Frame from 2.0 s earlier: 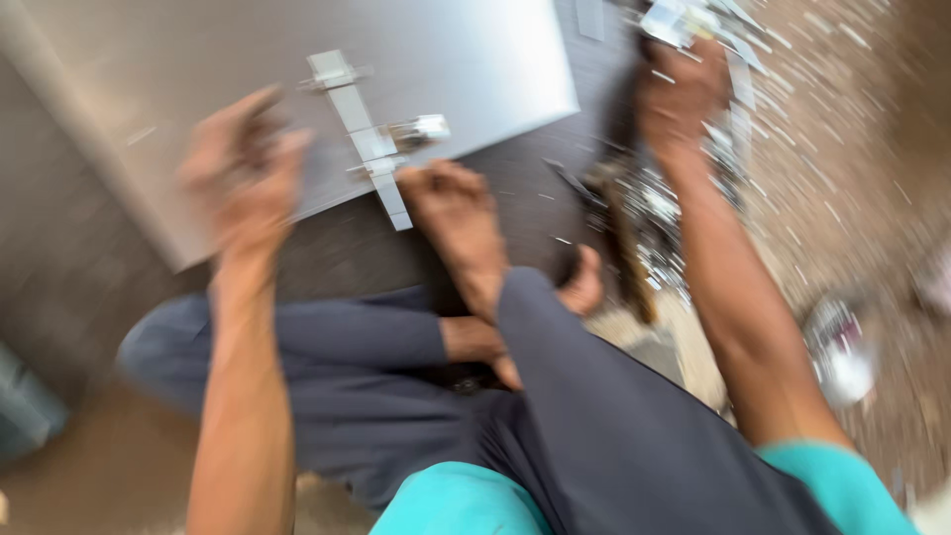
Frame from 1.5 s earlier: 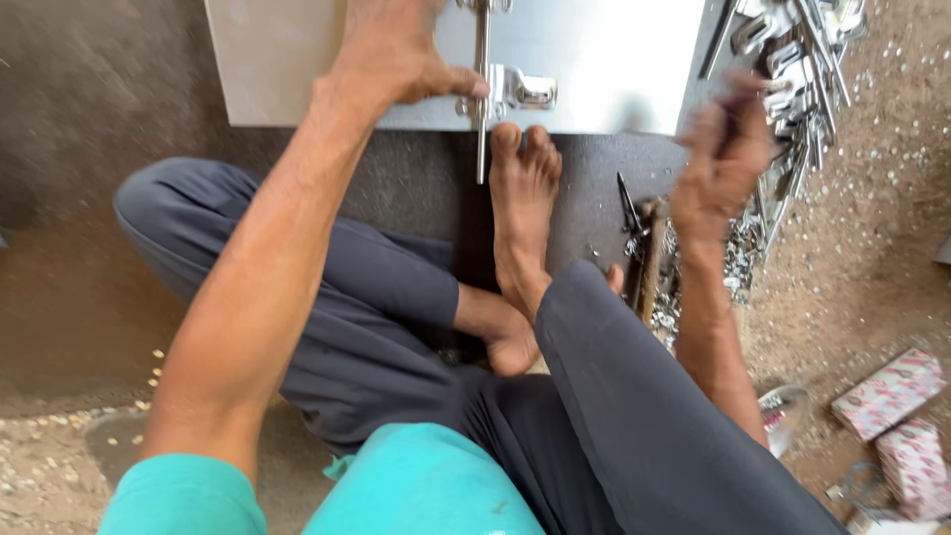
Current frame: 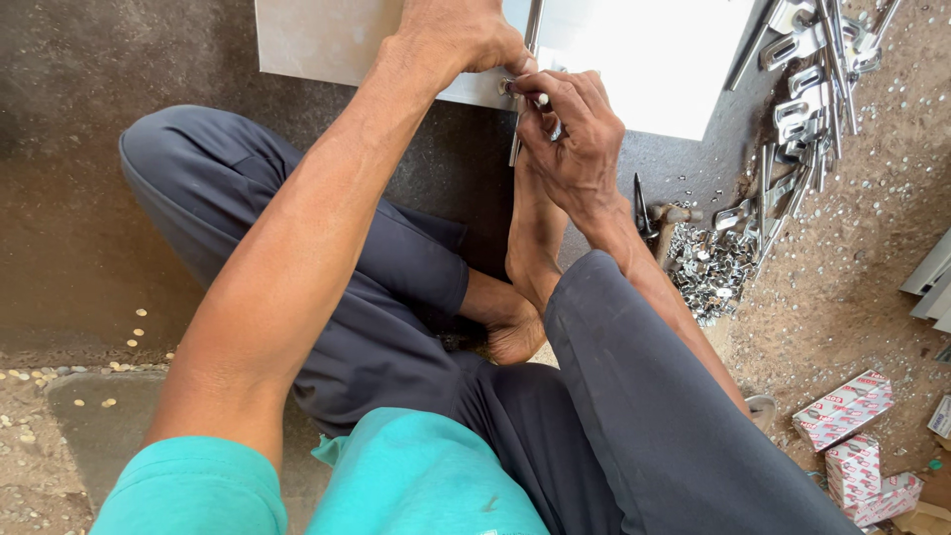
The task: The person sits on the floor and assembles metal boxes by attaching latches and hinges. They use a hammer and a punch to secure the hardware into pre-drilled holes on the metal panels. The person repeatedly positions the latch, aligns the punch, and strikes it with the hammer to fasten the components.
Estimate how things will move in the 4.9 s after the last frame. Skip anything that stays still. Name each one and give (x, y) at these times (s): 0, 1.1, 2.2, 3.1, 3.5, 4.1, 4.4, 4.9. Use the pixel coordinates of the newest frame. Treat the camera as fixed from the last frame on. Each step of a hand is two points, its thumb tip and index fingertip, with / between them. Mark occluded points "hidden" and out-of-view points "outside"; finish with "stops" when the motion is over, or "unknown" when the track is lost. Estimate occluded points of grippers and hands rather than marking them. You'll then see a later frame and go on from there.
sliding latch rod with hasp: (526, 77) (528, 70) (518, 69) (527, 84) (527, 84) (521, 77) (543, 117) (495, 173)
small metal latch guide bracket: (514, 88) (520, 89) (521, 91) hidden hidden hidden hidden (523, 146)
small metal latch staple: (582, 89) (582, 89) (582, 89) (578, 82) (572, 85) (559, 74) (566, 89) (648, 161)
maroon marking pencil: (538, 98) hidden (632, 85) (621, 109) (625, 91) (608, 175) (623, 175) (653, 175)
left hand: (527, 76)/(492, 41) (528, 75)/(503, 23) (519, 55)/outside (557, 101)/(574, 65) (560, 98)/(569, 67) (532, 48)/outside (500, 155)/(531, 109) (402, 68)/(438, 89)
right hand: (534, 101)/(531, 80) outside (623, 75)/(599, 77) (588, 114)/(594, 95) (594, 90)/(596, 74) (591, 188)/(599, 178) (585, 121)/(597, 100) (667, 138)/(658, 137)

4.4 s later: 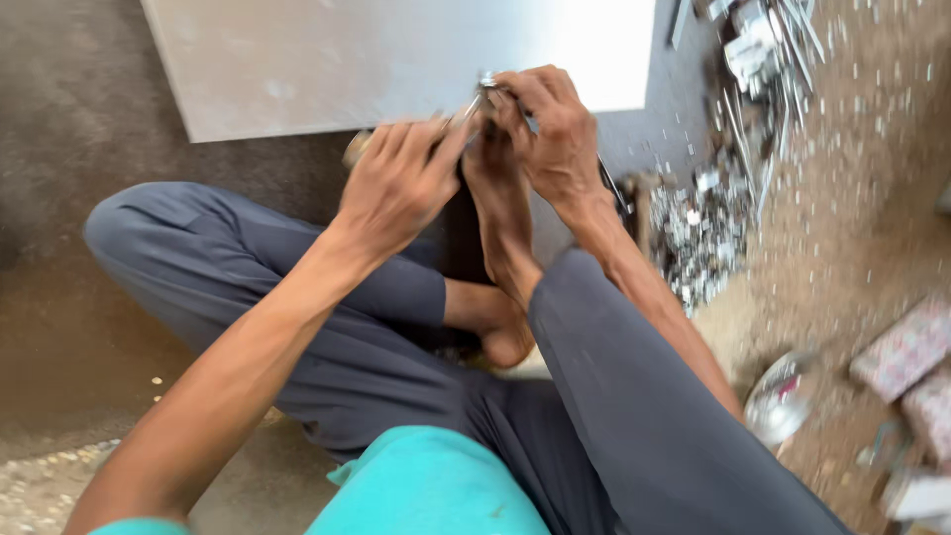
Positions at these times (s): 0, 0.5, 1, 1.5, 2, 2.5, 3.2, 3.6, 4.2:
shiny sheet-metal box lid: (404, 30) (404, 30) (444, 44) (474, 88) (472, 74) stops
sliding latch rod with hasp: (461, 119) (389, 158) stops
small metal latch staple: (489, 85) (597, 135) stops
wooden-handled hammer: (642, 215) (642, 215) (642, 215) (642, 215) (642, 215) (648, 244) (630, 204) (614, 157) (624, 159)
dark steel punch: (612, 187) (612, 187) (612, 187) (612, 187) (612, 187) (576, 218) (459, 70) stops
left hand: (443, 162)/(456, 113) (323, 102)/(368, 113) (346, 92)/(371, 103) (349, 82)/(377, 94) (357, 125)/(375, 133) (587, 174)/(589, 174) (459, 68)/(457, 27) (464, 65)/(464, 34) (460, 47)/(470, 52)
right hand: (519, 111)/(527, 87) (622, 106)/(615, 107) (657, 55)/(646, 73) (682, 83)/(669, 94) (606, 137)/(609, 141) (622, 248)/(629, 229) (632, 285)/(642, 250) (615, 222)/(611, 206) (621, 236)/(619, 236)

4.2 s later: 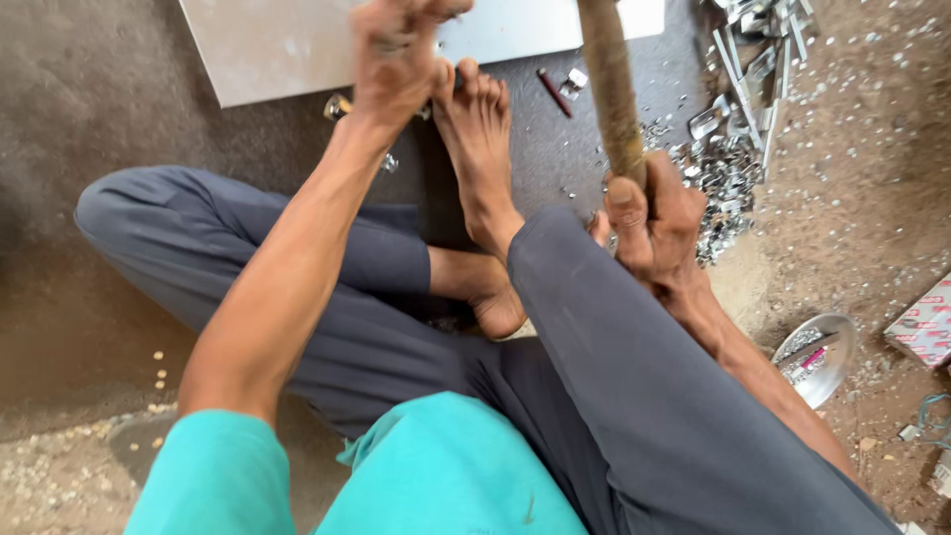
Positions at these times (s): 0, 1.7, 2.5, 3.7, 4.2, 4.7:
wooden-handled hammer: (612, 89) (712, 47) (749, 118) (502, 8) outside outside
dark steel punch: (443, 12) outside outside hidden hidden outside
right hand: (620, 182)/(623, 185) (653, 141)/(647, 150) (642, 160)/(639, 175) (548, 107)/(560, 84) (544, 96)/(555, 77) (613, 65)/(615, 31)

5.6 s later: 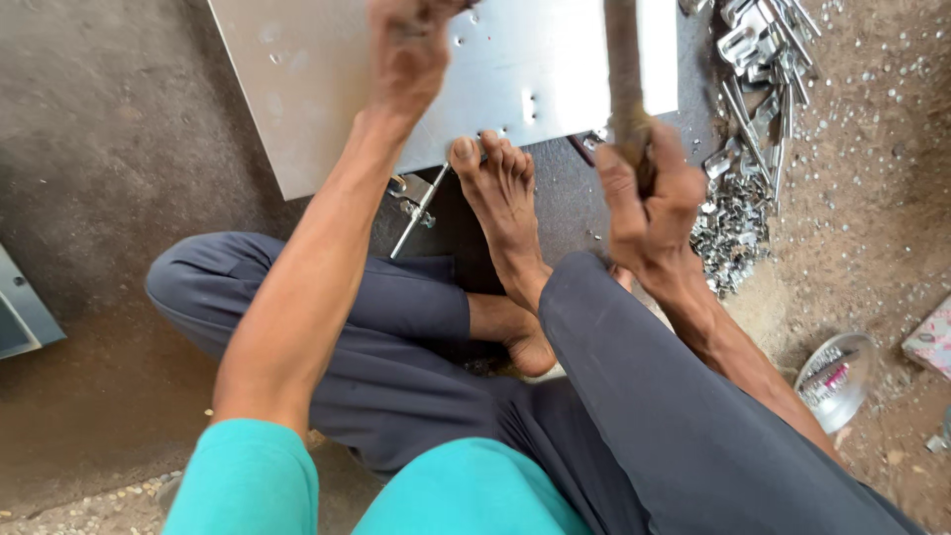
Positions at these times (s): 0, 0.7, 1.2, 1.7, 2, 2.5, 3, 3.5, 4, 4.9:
shiny sheet-metal box lid: (446, 52) (446, 52) (446, 52) (446, 52) (446, 52) (446, 52) (446, 52) (446, 52) (446, 52) outside
sliding latch rod with hasp: (419, 207) (419, 207) (419, 207) (464, 201) (449, 211) (415, 209) (409, 220) stops
small metal latch guide bracket: hidden hidden hidden hidden hidden (337, 244) (491, 162) (511, 180) (498, 121) hidden
wooden-handled hammer: (624, 74) (668, 99) (638, 211) (619, 222) stops
dark steel punch: (456, 7) (494, 10) (445, 205) (444, 226) (443, 241) (441, 269) stops
left hand: outside/(463, 8) outside (433, 211)/(399, 176) (442, 254)/(439, 212) (431, 226)/(425, 195) (358, 247)/(344, 216) (495, 190)/(498, 155) (502, 206)/(504, 186) (477, 121)/(480, 110) (391, 152)/(356, 91)
right hand: (606, 145)/(616, 146) (626, 138)/(625, 126) (653, 252)/(659, 237) (668, 139)/(673, 135) (638, 184)/(634, 172) (628, 175)/(634, 173) (512, 187)/(516, 176) (536, 174)/(528, 164) (519, 115)/(519, 100) (536, 48)/(568, 21)

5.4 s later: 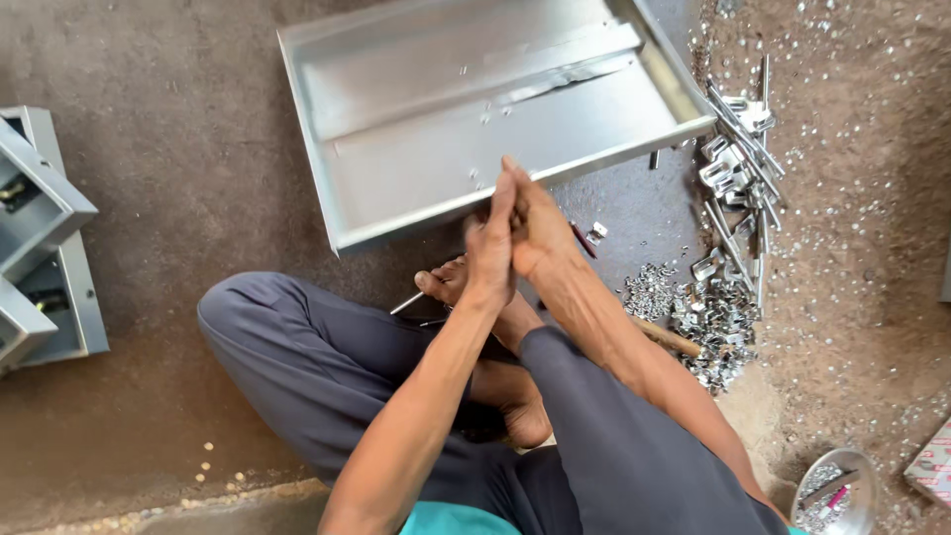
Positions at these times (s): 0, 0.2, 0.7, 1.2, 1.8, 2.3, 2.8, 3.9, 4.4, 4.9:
shiny sheet-metal box lid: (487, 111) (462, 111) (461, 66) (442, 144) (453, 172) (440, 181) (441, 191) (452, 161) (484, 159) (494, 163)
wooden-handled hammer: (642, 327) (642, 327) (642, 327) (642, 327) (642, 327) (600, 325) (527, 230) (558, 196) (604, 169) (567, 220)
grey steel anvil block: (492, 173) (493, 163) (495, 142) hidden hidden (510, 211) stops
left hand: (504, 184)/(515, 188) (477, 180)/(479, 178) (450, 82)/(456, 94) (477, 216)/(480, 215) (487, 223)/(482, 221) (470, 214)/(465, 208) (470, 215)/(459, 204) (450, 214)/(442, 200) (497, 202)/(485, 192) (491, 212)/(462, 188)
right hand: (516, 158)/(513, 171) (528, 187)/(510, 199) (469, 147)/(500, 120) (585, 187)/(593, 185) (587, 188)/(590, 190) (643, 358)/(654, 345) (567, 291)/(562, 291) (589, 258)/(599, 279) (585, 209)/(594, 218) (589, 284)/(589, 293)

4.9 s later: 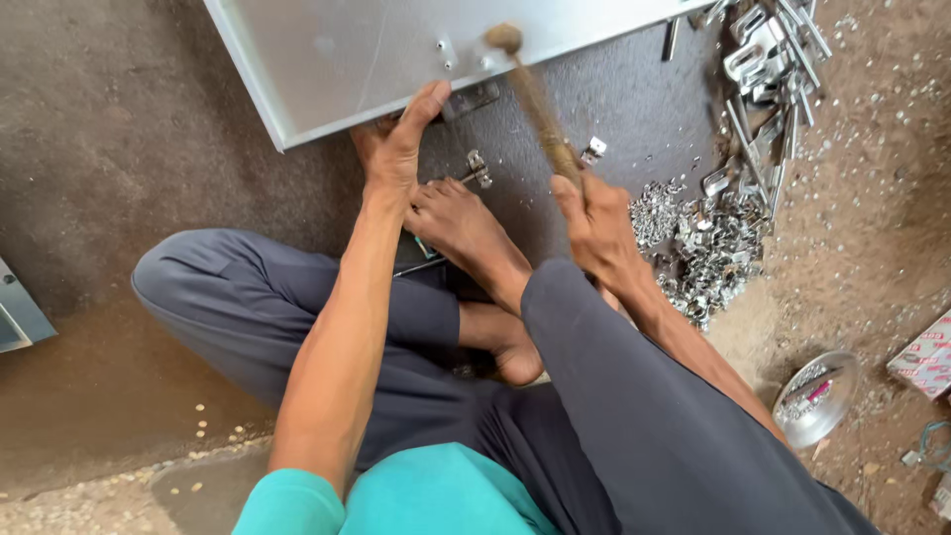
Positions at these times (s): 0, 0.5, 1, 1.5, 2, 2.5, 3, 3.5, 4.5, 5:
shiny sheet-metal box lid: (431, 33) (432, 44) (431, 24) (429, 22) (429, 22) (429, 22) (429, 22) (429, 22) outside hidden
small metal latch staple: (593, 150) (593, 150) (593, 150) (590, 157) (587, 164) (589, 189) (576, 194) (582, 192) (543, 127) outside
wooden-handled hammer: (538, 111) (800, 249) (568, 141) (597, 224) stops
left hand: (444, 102)/(406, 72) (442, 107)/(402, 75) (432, 104)/(380, 76) (593, 170)/(604, 164) (585, 173)/(587, 139) (581, 200)/(581, 192) (567, 198)/(573, 191) (566, 194)/(573, 185) (467, 62)/outside unknown
right hand: (571, 185)/(572, 195) (605, 204)/(609, 213) (579, 206)/(583, 220) (660, 197)/(667, 189) (671, 186)/(675, 184) (620, 223)/(624, 214) (611, 199)/(611, 189) (598, 207)/(605, 195) (565, 144)/(566, 116) outside

